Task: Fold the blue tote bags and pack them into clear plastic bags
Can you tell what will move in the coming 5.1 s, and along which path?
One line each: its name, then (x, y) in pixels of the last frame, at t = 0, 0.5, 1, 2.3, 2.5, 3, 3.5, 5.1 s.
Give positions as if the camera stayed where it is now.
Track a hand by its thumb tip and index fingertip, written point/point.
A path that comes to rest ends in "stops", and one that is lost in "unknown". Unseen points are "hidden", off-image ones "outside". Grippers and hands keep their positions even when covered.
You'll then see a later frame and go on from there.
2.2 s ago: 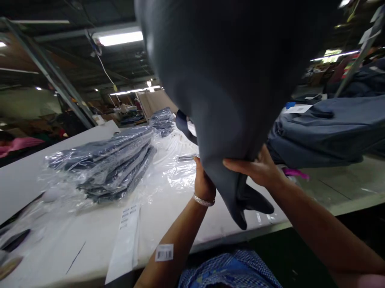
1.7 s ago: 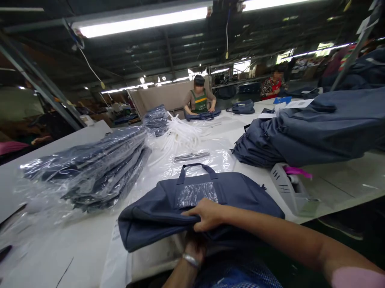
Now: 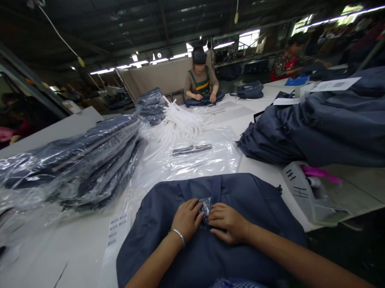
navy blue tote bag: (211, 232) (215, 220) (209, 202) stops
clear plastic bag: (191, 158) (191, 158) (194, 155) (200, 154) (198, 154) (193, 152) (195, 157) (192, 159)
left hand: (205, 215)/(206, 204) (195, 177)/(193, 172) (195, 163)/(195, 165) (167, 169)/(171, 164) (165, 165)/(167, 163) (148, 161)/(151, 160) (164, 174)/(159, 168) (151, 169)/(157, 178)
right hand: (213, 234)/(208, 231) (215, 233)/(209, 233) (213, 215)/(204, 210) (239, 151)/(237, 148) (240, 143)/(237, 143) (251, 145)/(245, 146) (210, 174)/(203, 158) (253, 152)/(253, 160)

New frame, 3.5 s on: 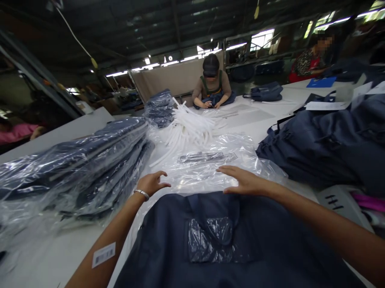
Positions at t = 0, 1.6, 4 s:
left hand: (170, 185)/(165, 177) (156, 178)/(162, 187) (156, 188)/(163, 193)
right hand: (226, 192)/(217, 171) (278, 166)/(277, 176) unknown

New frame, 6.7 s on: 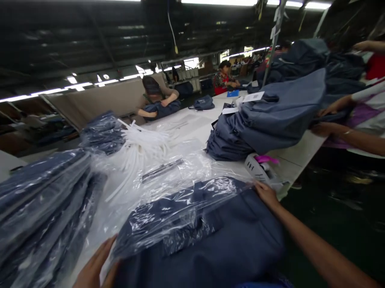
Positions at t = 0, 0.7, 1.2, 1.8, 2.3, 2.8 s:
navy blue tote bag: (199, 236) (199, 236) (194, 253) (203, 236) (201, 235) (190, 229)
clear plastic bag: (177, 192) (180, 197) (183, 200) (184, 194) (180, 192) (169, 199)
left hand: (119, 260)/(118, 239) (217, 217)/(224, 213) (207, 241)/(211, 223) (130, 257)/(127, 237) (96, 286)/(109, 257) (148, 269)/(154, 239)
right hand: (255, 183)/(252, 181) (259, 193)/(253, 184) (281, 233)/(268, 240) (224, 274)/(219, 281) (221, 270)/(215, 265) (214, 251)/(208, 244)

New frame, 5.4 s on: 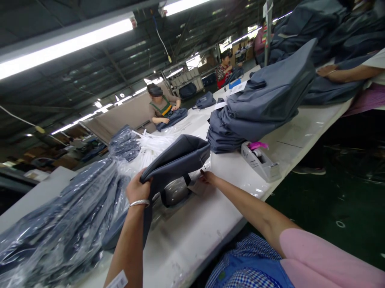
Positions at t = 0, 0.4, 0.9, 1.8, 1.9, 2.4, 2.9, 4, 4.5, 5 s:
navy blue tote bag: (162, 176) (157, 172) (152, 173) (163, 184) (165, 185) (164, 184) (167, 188) (170, 203) (178, 194) (184, 192)
clear plastic bag: (174, 194) (171, 196) (170, 199) (173, 197) (175, 197) (175, 197) (177, 199) (175, 198) (186, 194) (200, 192)
left hand: (150, 177)/(146, 169) (139, 176)/(133, 170) (135, 178)/(127, 173) (149, 188)/(142, 180) (152, 188)/(145, 180) (152, 183)/(146, 175) (156, 187)/(151, 178) (182, 206)/(184, 187) (158, 218)/(160, 206) (131, 235)/(135, 228)

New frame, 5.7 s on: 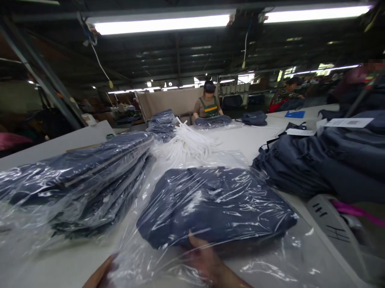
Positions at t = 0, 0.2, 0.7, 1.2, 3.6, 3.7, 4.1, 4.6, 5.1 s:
navy blue tote bag: (214, 206) (214, 210) (224, 216) (224, 216) (224, 216) (224, 216) (219, 207) (219, 200) (219, 192)
clear plastic bag: (217, 220) (216, 226) (227, 238) (232, 237) (232, 237) (232, 237) (227, 229) (223, 222) (226, 216)
right hand: (190, 233)/(186, 237) (194, 235)/(191, 239) (267, 265)/(261, 241) (307, 263)/(329, 244) unknown

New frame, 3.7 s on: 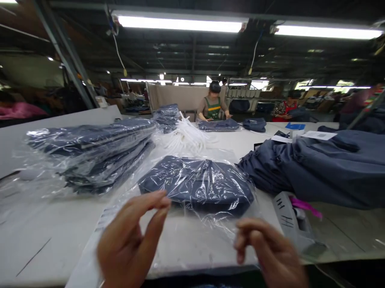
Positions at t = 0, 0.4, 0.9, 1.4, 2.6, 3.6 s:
navy blue tote bag: (197, 184) (197, 187) (200, 183) (201, 177) (207, 198) (206, 196)
clear plastic bag: (199, 202) (201, 206) (200, 201) (203, 198) (210, 214) (208, 213)
left hand: (167, 210)/(167, 193) (182, 207)/(191, 191) (185, 193)/(195, 184) (190, 181)/(199, 171) (139, 245)/(160, 229) (167, 214)/(166, 199)
right hand: (238, 238)/(225, 233) (197, 227)/(199, 219) (199, 211)/(201, 201) (208, 221)/(202, 221) (253, 237)/(236, 228) (245, 211)/(245, 197)

